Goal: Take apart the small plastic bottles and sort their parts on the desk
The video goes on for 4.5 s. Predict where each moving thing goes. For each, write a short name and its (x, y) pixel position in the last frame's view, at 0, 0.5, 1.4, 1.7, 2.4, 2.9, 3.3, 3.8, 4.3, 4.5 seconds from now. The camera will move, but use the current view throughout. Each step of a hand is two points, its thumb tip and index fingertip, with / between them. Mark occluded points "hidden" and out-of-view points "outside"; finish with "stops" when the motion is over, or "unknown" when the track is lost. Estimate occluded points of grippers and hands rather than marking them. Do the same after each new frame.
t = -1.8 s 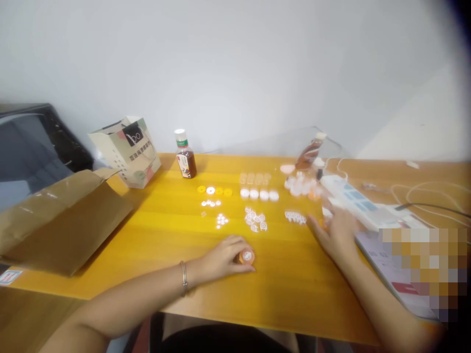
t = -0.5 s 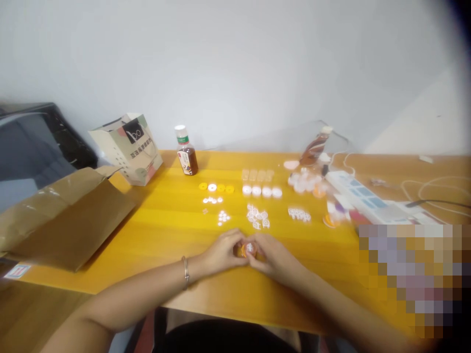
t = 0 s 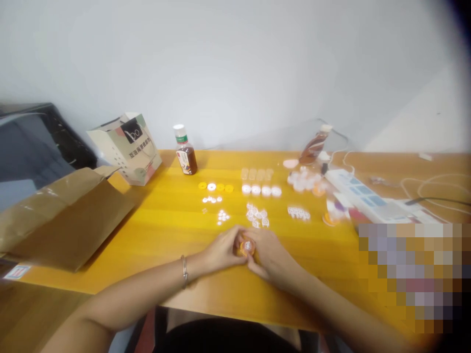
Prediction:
clear plastic bottle cover: (247, 247) (247, 246) (248, 248) (247, 246) (249, 246) (233, 173) (238, 172) stops
left hand: (248, 260)/(249, 238) (248, 261)/(249, 239) (247, 261)/(249, 241) (245, 261)/(248, 241) (251, 256)/(253, 245) (233, 174)/(232, 164) (236, 173)/(237, 165) (248, 244)/(252, 234) (244, 246)/(248, 246) (242, 243)/(245, 242)

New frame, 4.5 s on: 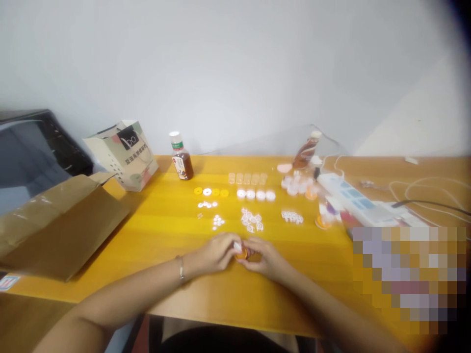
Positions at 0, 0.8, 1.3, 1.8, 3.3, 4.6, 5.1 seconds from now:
small white bottle insert: (237, 246) (232, 233) (239, 229) (241, 232) (241, 232) (233, 225) (238, 228)
left hand: (235, 248)/(239, 247) (234, 233)/(227, 230) (239, 235)/(242, 226) (239, 236)/(245, 227) (236, 235)/(241, 227) (233, 229)/(236, 221) (240, 232)/(240, 221)
right hand: (240, 259)/(241, 257) (242, 250)/(243, 243) (242, 230)/(237, 231) (243, 228)/(240, 228) (243, 226)/(246, 231) (251, 216)/(253, 220) (242, 230)/(241, 230)

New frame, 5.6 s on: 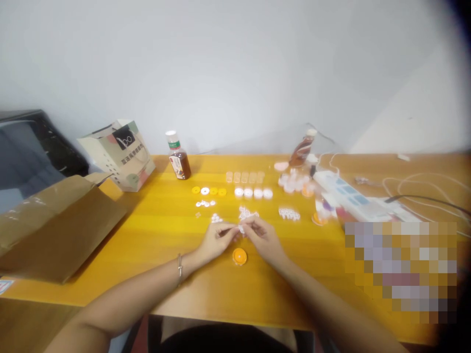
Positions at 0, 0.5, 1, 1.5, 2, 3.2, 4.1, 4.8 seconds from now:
orange plastic bottle cup: (239, 256) (239, 256) (239, 256) (239, 256) (239, 256) (239, 257) (243, 249) (279, 195)
small white bottle insert: (240, 228) (240, 229) (239, 230) (238, 228) (240, 229) (283, 213) hidden hidden
left hand: (240, 228)/(244, 235) (241, 229)/(244, 237) (241, 230)/(243, 238) (239, 227)/(240, 234) (238, 228)/(239, 234) (237, 269)/(243, 253) stops
right hand: (242, 224)/(243, 230) (245, 221)/(243, 223) (244, 226)/(246, 231) (251, 214)/(249, 217) (241, 230)/(240, 222) (286, 215)/(286, 217) (246, 254)/(245, 247) (278, 196)/(281, 193)

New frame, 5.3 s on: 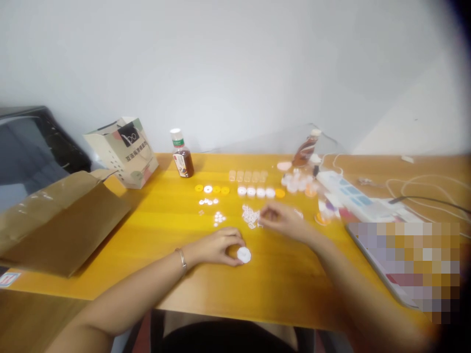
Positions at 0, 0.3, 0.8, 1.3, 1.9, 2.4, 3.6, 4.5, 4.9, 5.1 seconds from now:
white round bottle base: (244, 255) (244, 255) (245, 251) (244, 250) (240, 241) (240, 238) hidden (239, 244) stops
left hand: (241, 265)/(246, 250) (242, 265)/(246, 249) (243, 254)/(243, 253) (242, 249)/(239, 248) (224, 221)/(222, 222) (224, 222)/(221, 224) (244, 244)/(240, 243) (214, 216)/(212, 217) (216, 219)/(213, 221) (228, 234)/(229, 234)
right hand: (261, 220)/(265, 217) (246, 266)/(246, 248) (247, 256)/(249, 250) (246, 255)/(248, 249) (243, 247)/(248, 244) (241, 244)/(245, 241) (242, 249)/(247, 246) stops

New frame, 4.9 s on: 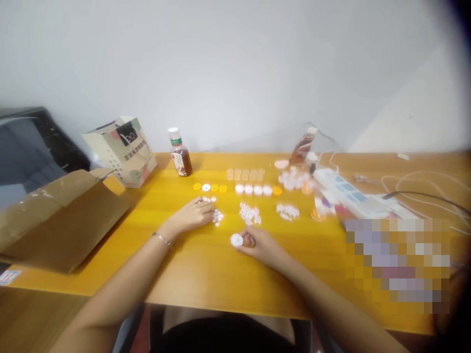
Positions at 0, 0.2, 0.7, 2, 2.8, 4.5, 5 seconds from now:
white round bottle base: (236, 240) (237, 241) (239, 240) (236, 239) (236, 240) (188, 187) (187, 187)
left hand: (213, 216)/(211, 218) (225, 230)/(226, 231) (232, 239)/(234, 241) (224, 218)/(223, 218) (196, 210)/(196, 213) (189, 190)/(190, 191) (233, 239)/(239, 229)
right hand: (238, 247)/(242, 242) (238, 246)/(242, 242) (237, 246)/(243, 242) (239, 245)/(241, 241) (239, 245)/(241, 241) (256, 219)/(254, 217) unknown

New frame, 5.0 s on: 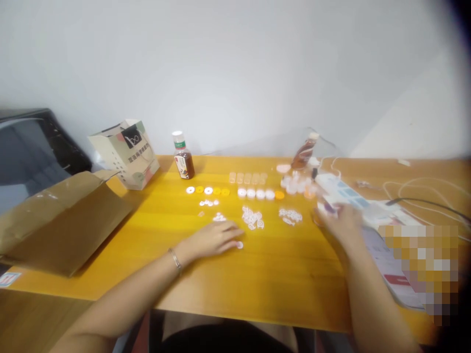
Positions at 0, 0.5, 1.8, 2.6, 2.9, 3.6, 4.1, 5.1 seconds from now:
small white plastic disc: (240, 244) hidden (197, 203) stops
small orange bottle with clear cover: (318, 212) (314, 206) (243, 241) stops
left hand: (236, 243)/(243, 233) (237, 245)/(248, 250) (243, 257)/(240, 237) (243, 254)/(237, 245) stops

